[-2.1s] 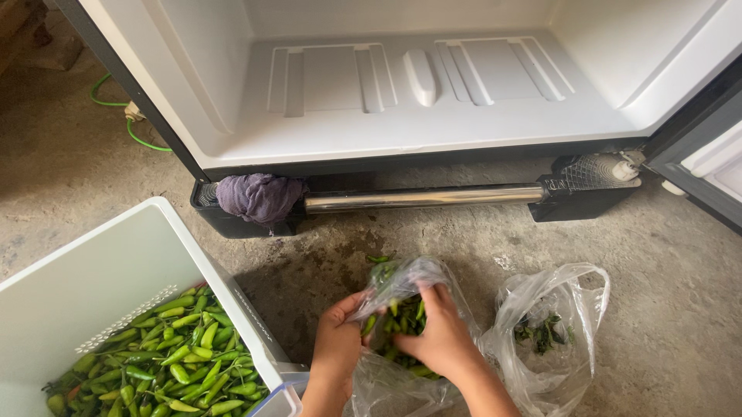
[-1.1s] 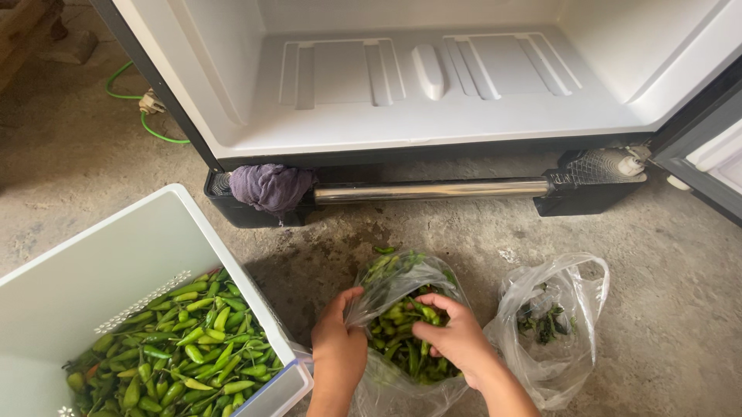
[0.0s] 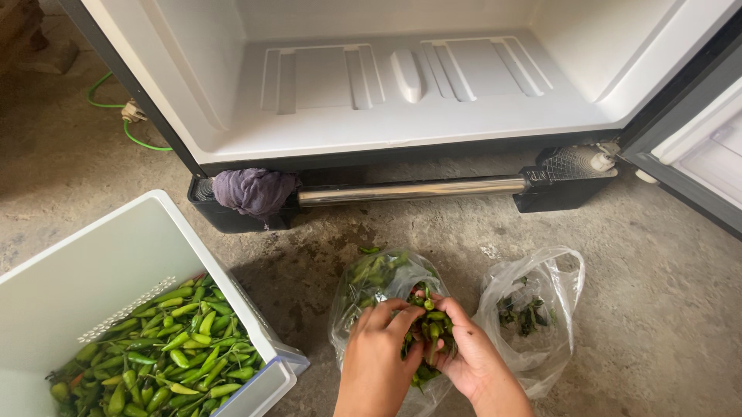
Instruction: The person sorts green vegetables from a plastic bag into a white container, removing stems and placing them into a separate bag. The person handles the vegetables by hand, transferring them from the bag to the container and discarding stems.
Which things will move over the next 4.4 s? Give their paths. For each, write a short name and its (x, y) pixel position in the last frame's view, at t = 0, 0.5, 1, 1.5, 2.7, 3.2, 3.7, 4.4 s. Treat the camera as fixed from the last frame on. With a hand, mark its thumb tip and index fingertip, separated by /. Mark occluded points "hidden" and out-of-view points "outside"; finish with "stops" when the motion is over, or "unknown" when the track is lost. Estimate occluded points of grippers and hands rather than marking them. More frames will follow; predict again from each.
handful of green chilies: (431, 324) (437, 322) (420, 311) (442, 341) (438, 329) (436, 331) (443, 332) (444, 330)
left hand: (418, 347)/(419, 306) (414, 321)/(409, 305) (526, 319)/(522, 300) (429, 317)/(444, 299) (409, 317)/(406, 305) (422, 327)/(421, 315) (418, 299)/(420, 294) (401, 303)/(403, 289)
right hand: (440, 300)/(427, 299) (448, 298)/(430, 303) (451, 312)/(431, 309) (448, 311)/(435, 318) (451, 305)/(433, 304) (447, 308)/(433, 306) (455, 310)/(438, 309) (460, 309)/(443, 306)

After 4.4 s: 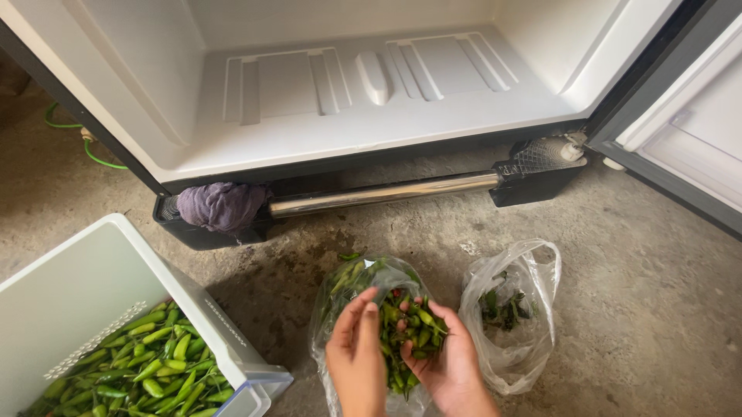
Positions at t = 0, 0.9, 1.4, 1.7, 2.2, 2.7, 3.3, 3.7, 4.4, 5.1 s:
clear plastic bag of green chilies: (369, 322) (369, 322) (369, 322) (369, 322) (349, 328) (334, 337) (345, 331) stops
handful of green chilies: (420, 328) (197, 332) hidden hidden hidden hidden hidden hidden hidden hidden
left hand: (372, 305)/(375, 290) (133, 313)/(175, 268) (51, 400)/outside (376, 365)/(395, 343) (360, 390)/(366, 324) (335, 358)/(337, 310) (351, 362)/(357, 320) (362, 355)/(367, 319) (378, 339)/(375, 327) (381, 301)/(382, 293)
right hand: (435, 305)/(417, 303) (219, 275)/(191, 264) (243, 332)/(227, 312) (418, 340)/(404, 325) (392, 349)/(400, 319) (396, 337)/(402, 313) (369, 341)/(374, 325) (469, 303)/(475, 296) (398, 331)/(391, 307) (393, 346)/(394, 340)

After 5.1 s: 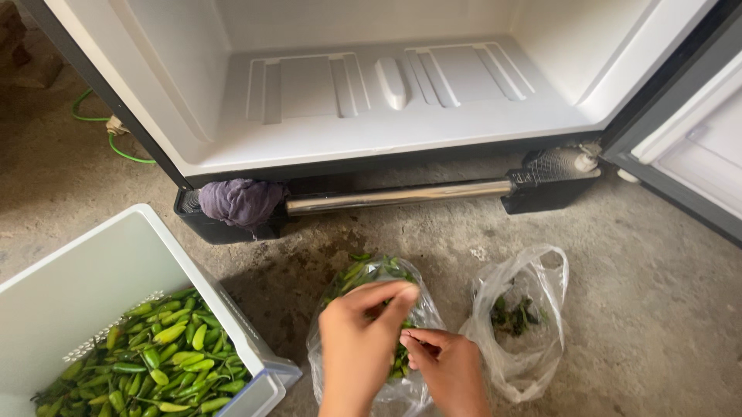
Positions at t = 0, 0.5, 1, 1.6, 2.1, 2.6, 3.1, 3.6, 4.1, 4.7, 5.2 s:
handful of green chilies: hidden hidden hidden (357, 323) (389, 319) (391, 318) (385, 296) (249, 306) (122, 335) (150, 324) (165, 314)
left hand: (400, 294)/(401, 286) (438, 321)/(451, 298) (357, 362)/(363, 303) (351, 350)/(339, 303) (347, 326)/(348, 298) (340, 307)/(371, 293) (301, 291)/(338, 259) (119, 325)/(157, 253) outside/(11, 311) (165, 375)/(153, 344) (112, 371)/(91, 366)
right hand: (406, 341)/(407, 336) (400, 360)/(408, 315) (390, 380)/(407, 310) (356, 360)/(369, 295) (395, 315)/(396, 303) (403, 303)/(406, 295) (401, 280)/(410, 270) (296, 273)/(286, 262) (183, 274)/(146, 265) (188, 273)/(144, 266) (171, 281)/(158, 270)

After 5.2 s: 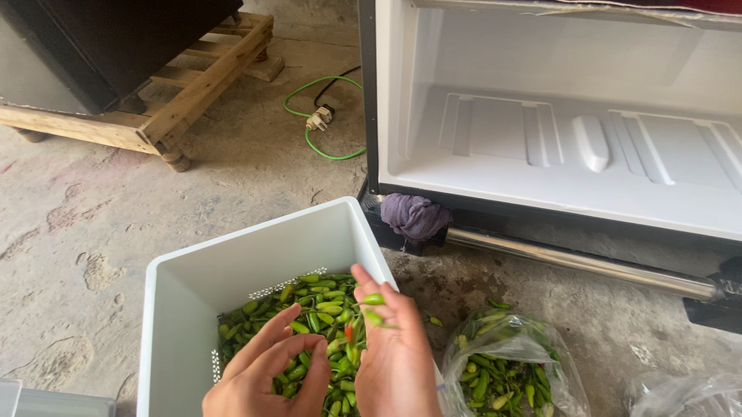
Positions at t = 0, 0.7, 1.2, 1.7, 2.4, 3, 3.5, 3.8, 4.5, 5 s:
clear plastic bag of green chilies: (510, 371) (510, 371) (510, 371) (510, 371) (510, 371) (510, 371) (510, 371) (510, 371) (534, 390) (541, 389)
single green chili: (500, 303) (500, 303) (500, 303) (516, 308) (546, 317) (434, 295) hidden hidden hidden hidden
single green chili: hidden (426, 318) (426, 312) (426, 308) (526, 301) hidden hidden hidden hidden hidden
small green chili: (435, 321) (435, 321) (438, 319) (440, 318) (538, 320) hidden hidden hidden hidden hidden
left hand: (324, 348)/(311, 338) (487, 383)/(501, 358) (464, 340)/(449, 301) (435, 329)/(436, 315) (545, 324)/(538, 315) (412, 349)/(395, 320) outside/(497, 408) outside/(506, 381) (468, 376)/(464, 305) (474, 371)/(466, 300)
right hand: (387, 291)/(363, 274) (665, 408)/(667, 401) (565, 336)/(561, 323) (494, 305)/(501, 298) (562, 311)/(556, 307) (434, 311)/(429, 294) (513, 390)/(504, 374) (514, 384)/(495, 353) outside/(507, 363) (505, 414)/(506, 370)

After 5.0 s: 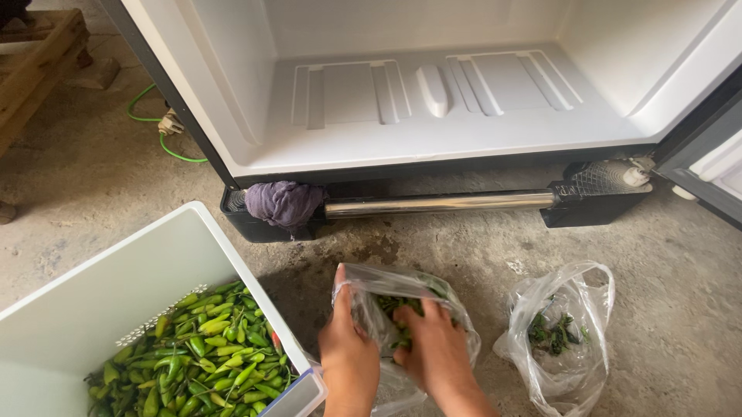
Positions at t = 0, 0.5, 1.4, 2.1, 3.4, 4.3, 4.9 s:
handful of green chilies: hidden (403, 318) (431, 330) (297, 339) hidden hidden hidden
left hand: (358, 331)/(338, 266) (387, 334)/(328, 275) (374, 329)/(383, 312) (356, 319)/(365, 313) (387, 400)/(397, 377) (386, 324)/(388, 270) (406, 322)/(394, 295)
right hand: (400, 358)/(397, 318) (399, 348)/(396, 311) (451, 297)/(415, 301) (328, 299)/(287, 307) (435, 281)/(441, 267) (441, 285)/(445, 265) (434, 276)/(422, 285)

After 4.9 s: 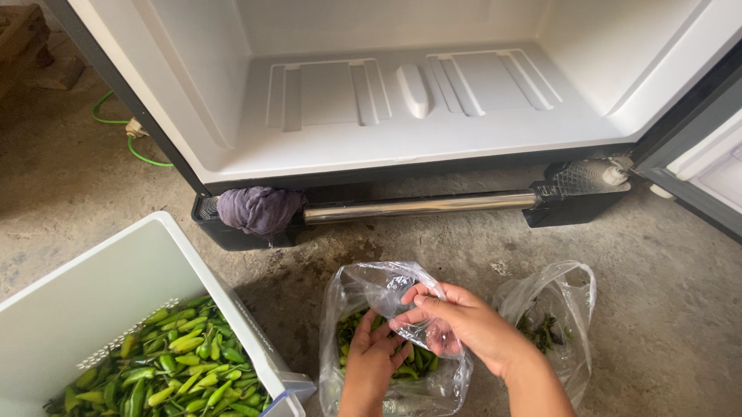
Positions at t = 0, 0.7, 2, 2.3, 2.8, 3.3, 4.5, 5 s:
clear plastic bag of green chilies: (397, 338) (386, 348) stops
handful of green chilies: hidden hidden hidden (385, 338) (415, 341) (427, 339) (413, 338) (416, 310)
left hand: (395, 336)/(382, 307) (347, 305)/(395, 289) (349, 400)/(339, 326) (369, 340)/(378, 276) (371, 335)/(372, 294) (383, 327)/(384, 316) (387, 368)/(384, 349) (370, 325)/(375, 312)
right hand: (423, 289)/(411, 298) (420, 344)/(420, 317) (366, 360)/(374, 318) (373, 347)/(372, 331) (415, 322)/(403, 319) (425, 323)/(414, 321) (420, 310)/(408, 318) (426, 281)/(412, 296)

